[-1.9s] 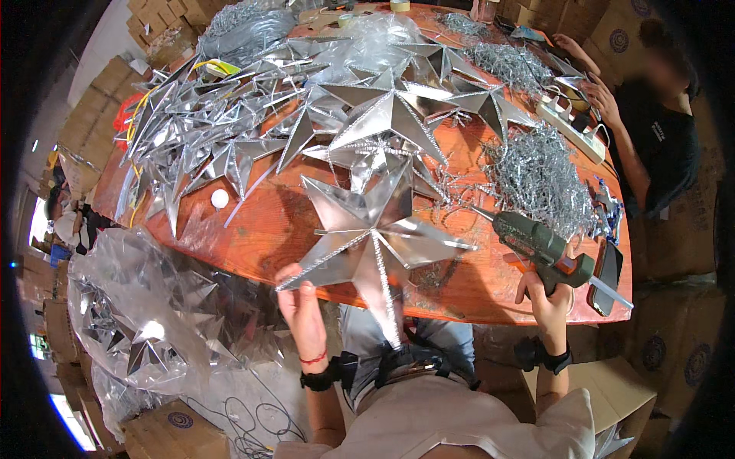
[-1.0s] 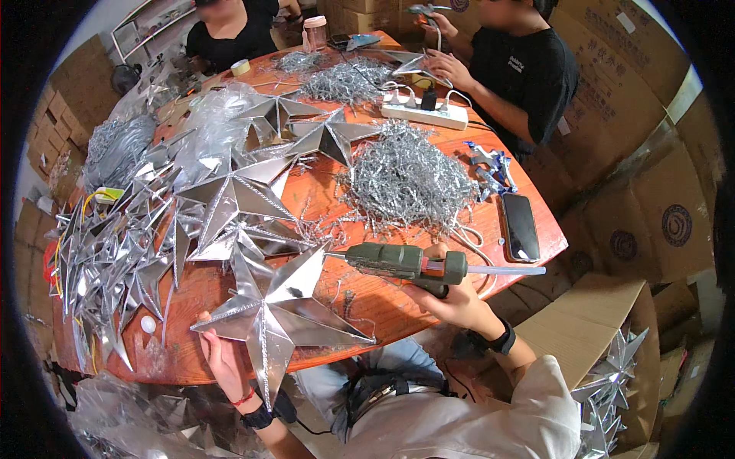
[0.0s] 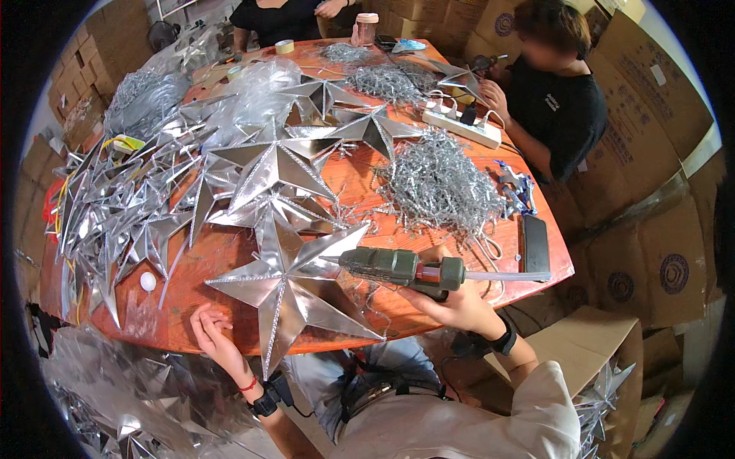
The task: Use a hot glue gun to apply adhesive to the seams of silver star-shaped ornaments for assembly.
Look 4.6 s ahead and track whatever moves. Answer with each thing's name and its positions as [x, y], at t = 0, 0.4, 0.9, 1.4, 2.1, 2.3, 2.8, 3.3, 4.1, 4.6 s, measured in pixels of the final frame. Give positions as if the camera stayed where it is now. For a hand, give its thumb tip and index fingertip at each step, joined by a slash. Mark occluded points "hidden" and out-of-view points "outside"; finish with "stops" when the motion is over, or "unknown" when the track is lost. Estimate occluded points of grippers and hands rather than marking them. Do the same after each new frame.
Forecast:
green hot glue gun: [399, 269] [395, 267] [359, 261] [362, 261] [366, 273] [371, 276] [387, 282] [404, 293] [434, 312] [451, 322]
left hand: [202, 314]/[207, 303] [221, 307]/[223, 300] [221, 308]/[223, 302] [220, 307]/[223, 302] [219, 310]/[222, 305] [219, 309]/[222, 305] [218, 307]/[222, 304] [218, 307]/[221, 304] stops
right hand: [404, 299]/[410, 271] [401, 296]/[409, 267] [375, 283]/[374, 257] [381, 281]/[379, 260] [383, 295]/[384, 270] [390, 300]/[388, 269] [404, 304]/[403, 274] [421, 314]/[420, 282] [450, 333]/[446, 301] [464, 342]/[461, 308]

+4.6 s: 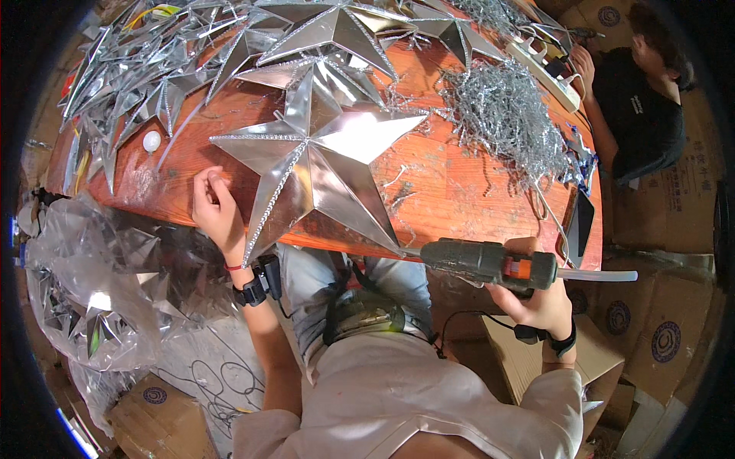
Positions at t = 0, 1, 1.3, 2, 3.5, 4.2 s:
green hot glue gun: [487, 264] [484, 187] [456, 200] stops
silver star ornament: [308, 140] [308, 140] [309, 139] [308, 140] [304, 136] [291, 144]
silver trim strip: [400, 197] [400, 197] [399, 211] [422, 228] [396, 188] [350, 203]
left hand: [213, 174]/[218, 170] [240, 262]/[209, 220] [308, 255]/[248, 216] [283, 246]/[249, 221] [280, 243]/[256, 221] [211, 265]/[170, 213]
right hand: [487, 293]/[499, 253] [507, 192]/[518, 186] [433, 216]/[423, 200] [429, 225]/[421, 216] [399, 158]/[386, 134] [336, 165]/[314, 148]

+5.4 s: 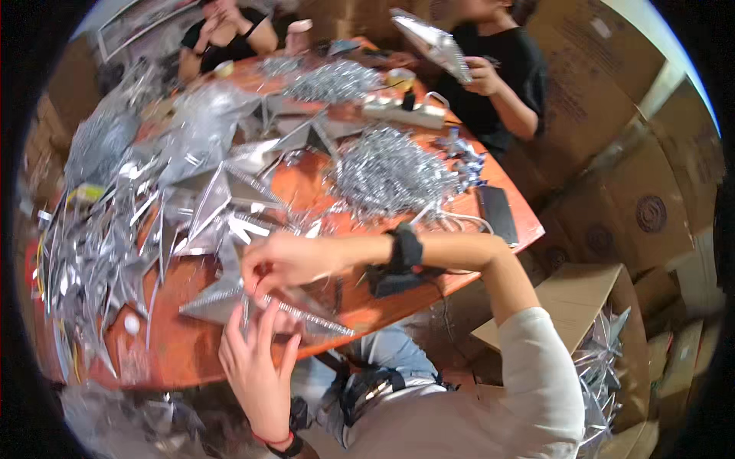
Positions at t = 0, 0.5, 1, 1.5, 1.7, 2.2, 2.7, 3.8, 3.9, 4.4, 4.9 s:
left hand: [293, 341]/[271, 307] [298, 331]/[272, 299] [302, 332]/[272, 296] [301, 330]/[272, 294] [300, 330]/[272, 293] [301, 329]/[271, 294] [298, 327]/[271, 294] [260, 324]/[241, 309] [231, 330]/[217, 327] [212, 398]/[218, 398] [224, 383]/[222, 379]
right hand: [262, 299]/[257, 290] [264, 291]/[258, 285] [270, 288]/[262, 282] [269, 286]/[260, 280] [268, 286]/[257, 277] [269, 286]/[253, 271] [264, 279]/[260, 273] [271, 275]/[264, 269] [281, 270]/[276, 261] [436, 215]/[439, 213] [452, 226]/[454, 222]

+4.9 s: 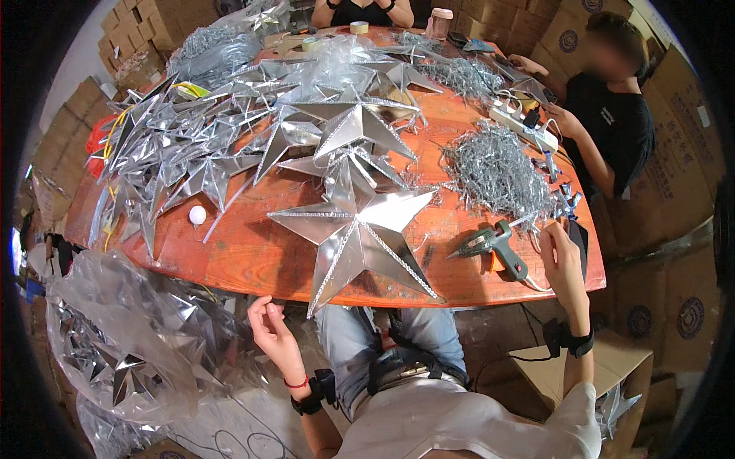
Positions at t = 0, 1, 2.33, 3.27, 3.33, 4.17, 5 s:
silver star ornament: [402, 67] [402, 67] [402, 67] [402, 67] [402, 67] [384, 97] [397, 56]
left hand: [269, 307]/[268, 301] [261, 294]/[257, 281] [258, 296]/[260, 286] [347, 307]/[311, 274] [345, 305]/[311, 273] [359, 307]/[329, 275] [353, 297]/[324, 263]
right hand: [543, 240]/[545, 237] [535, 245]/[535, 241] [531, 243]/[536, 253] [552, 168]/[560, 170] [513, 132]/[517, 128] [400, 104]/[413, 106] [435, 72]/[450, 86]

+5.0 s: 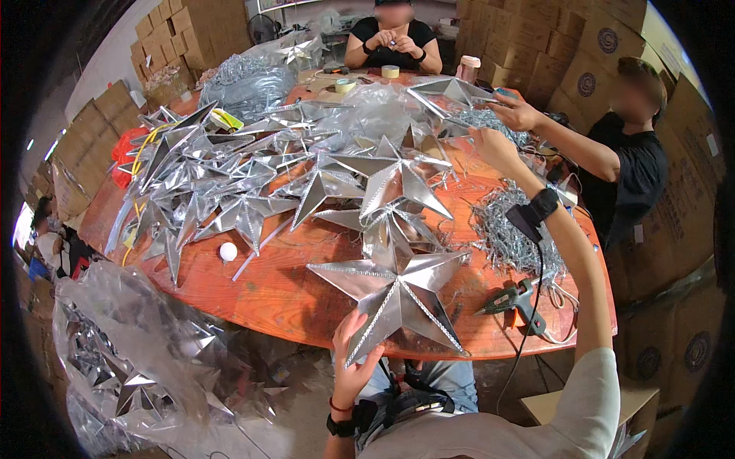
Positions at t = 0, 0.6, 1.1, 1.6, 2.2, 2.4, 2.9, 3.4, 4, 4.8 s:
silver star ornament: [399, 277] [396, 273] [392, 292] [265, 342] [362, 271] [358, 290] [353, 322] [392, 283] stops
silver trim strip: [433, 318] [430, 312] [411, 346] [376, 337] [333, 324] [336, 323] [345, 321] [354, 320] [355, 316] [357, 310]
silver star ornament: [436, 115] [375, 133] [372, 152] [372, 152] [372, 152] [372, 152] [372, 152] [372, 152] hidden hidden
left hand: [382, 347]/[357, 315] [382, 340]/[353, 306] [346, 346]/[329, 320] [208, 381]/[205, 348] [289, 295]/[300, 270] [294, 283]/[311, 264] [307, 316]/[305, 286] [328, 275]/[350, 259] [260, 272]/[262, 254] [273, 295]/[256, 281]
right hand: [469, 131]/[482, 145] [413, 141]/[428, 144] [534, 182]/[530, 170] [600, 277]/[605, 274] [591, 292]/[593, 289] [599, 281]/[579, 293] [561, 305]/[565, 302] [534, 311]/[538, 303] [533, 313]/[539, 308] [546, 295]/[547, 272]

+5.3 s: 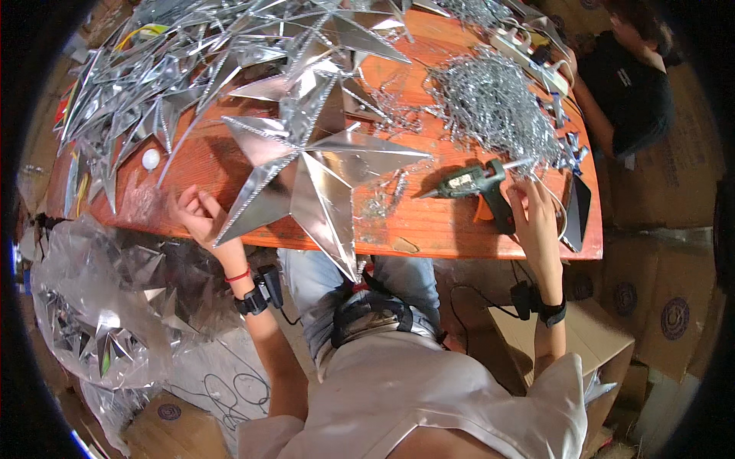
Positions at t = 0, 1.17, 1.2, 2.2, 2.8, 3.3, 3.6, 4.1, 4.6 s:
green hot glue gun: [477, 184] [396, 173] [397, 172] [407, 174] [411, 186] [416, 205] [423, 217] [427, 240] [435, 263]
left hand: [203, 193]/[176, 189] [210, 197]/[197, 181] stops
right hand: [514, 193]/[519, 184] [401, 210]/[412, 174] [401, 209]/[411, 173] [404, 210]/[421, 175] [416, 220]/[427, 193] [421, 237]/[430, 209] [428, 249]/[437, 218] [429, 271]/[444, 235] [438, 290]/[453, 256]

